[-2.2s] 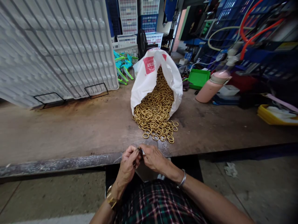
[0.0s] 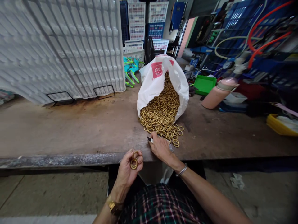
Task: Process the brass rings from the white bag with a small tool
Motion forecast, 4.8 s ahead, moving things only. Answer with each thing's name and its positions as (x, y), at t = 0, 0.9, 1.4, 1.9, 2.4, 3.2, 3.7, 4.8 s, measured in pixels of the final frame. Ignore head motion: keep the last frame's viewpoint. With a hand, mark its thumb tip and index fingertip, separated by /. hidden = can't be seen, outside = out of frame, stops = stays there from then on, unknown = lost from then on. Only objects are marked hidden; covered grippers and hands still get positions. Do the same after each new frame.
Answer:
small metal snips: (150, 140) (155, 140) (153, 145) (153, 143) (153, 146) (153, 140) (152, 135) (152, 142)
bunch of brass rings: (134, 162) (138, 153) (138, 154) (142, 161) (141, 160) (139, 161) (137, 158) hidden
left hand: (134, 150)/(135, 154) (145, 147)/(145, 144) (144, 149)/(146, 150) (145, 148)/(146, 153) (144, 148)/(143, 153) (142, 148)/(143, 154) (140, 150)/(139, 150) (145, 145)/(145, 149)
right hand: (153, 141)/(152, 137) (149, 146)/(150, 146) (147, 144)/(148, 149) (147, 144)/(148, 150) (148, 145)/(145, 148) (156, 143)/(152, 139) (156, 137)/(153, 134) (146, 142)/(147, 148)

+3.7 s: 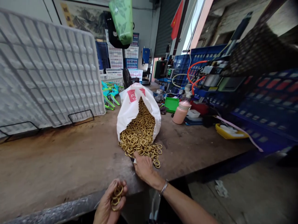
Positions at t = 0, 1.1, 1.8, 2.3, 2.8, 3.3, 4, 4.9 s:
small metal snips: (134, 161) (132, 169) (133, 170) (128, 179) (128, 176) (133, 162) (131, 172) (130, 172)
left hand: (120, 183)/(119, 183) (125, 175)/(125, 180) (124, 177)/(124, 183) (123, 178)/(123, 184) (124, 180)/(124, 188) (120, 180)/(120, 178) (120, 177)/(122, 177) (121, 179)/(122, 183)
right hand: (137, 162)/(135, 158) (126, 171)/(128, 178) (128, 170)/(126, 175) (131, 181)/(127, 181) (134, 178)/(130, 175) (135, 165)/(135, 159) (125, 173)/(125, 174) (125, 173)/(125, 177)

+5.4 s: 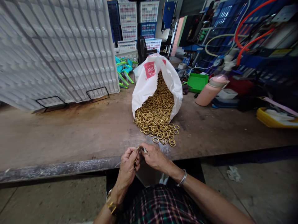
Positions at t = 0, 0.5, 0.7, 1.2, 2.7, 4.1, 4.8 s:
small metal snips: (144, 150) (142, 151) (141, 152) (141, 152) (154, 141) (148, 147) (148, 148)
right hand: (144, 151)/(141, 151) (145, 154)/(141, 152) (145, 154)/(141, 151) (146, 152)/(143, 149) (157, 144)/(155, 139) (143, 146)/(143, 151) (143, 146)/(143, 151)

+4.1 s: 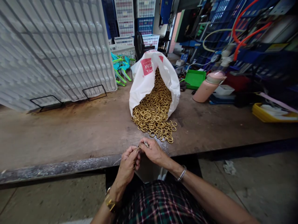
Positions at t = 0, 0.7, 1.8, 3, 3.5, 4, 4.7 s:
small metal snips: (146, 144) (146, 145) (168, 140) (160, 136) (153, 139) (153, 139) (150, 141)
bunch of brass rings: (135, 164) (136, 162) (134, 161) (139, 160) (135, 152) (138, 153) (141, 159)
brass ring: hidden hidden hidden (154, 142) (144, 143) (146, 144) (144, 146)
left hand: (138, 149)/(138, 154) (138, 149)/(139, 154) (137, 148)/(139, 152) (142, 147)/(141, 146) (142, 144)/(140, 142) (145, 146)/(145, 146) (144, 146)/(144, 149)
right hand: (141, 144)/(141, 149) (141, 143)/(141, 149) (166, 141)/(164, 138) (153, 135)/(152, 140) (145, 140)/(147, 145) (146, 140)/(149, 145) (145, 142)/(145, 146)

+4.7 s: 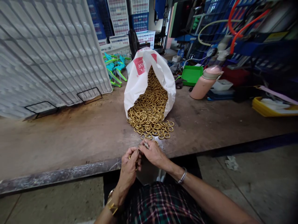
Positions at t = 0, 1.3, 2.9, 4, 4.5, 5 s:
small metal snips: (146, 144) (144, 150) (155, 145) (148, 151) stops
brass ring: hidden hidden (153, 146) (141, 155) stops
left hand: (139, 150)/(140, 153) (135, 152)/(136, 156) (147, 171)/(148, 169) (142, 157)/(144, 158) (140, 156)/(141, 159) (140, 156)/(142, 161)
right hand: (140, 145)/(141, 149) (143, 151)/(139, 151) (156, 147)/(153, 143) (142, 152)/(143, 156) (141, 151)/(142, 155) (141, 150)/(141, 157)

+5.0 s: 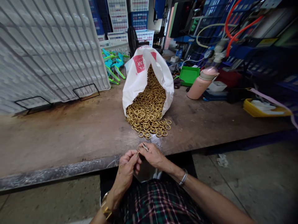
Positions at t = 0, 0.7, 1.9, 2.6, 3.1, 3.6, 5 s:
small metal snips: (145, 147) (141, 154) (139, 135) (149, 134) (157, 133) (150, 141) (146, 142)
brass ring: hidden hidden hidden hidden (149, 137) (143, 145) (138, 146)
right hand: (139, 147)/(140, 154) (144, 154)/(140, 153) (145, 137)/(139, 132) unknown

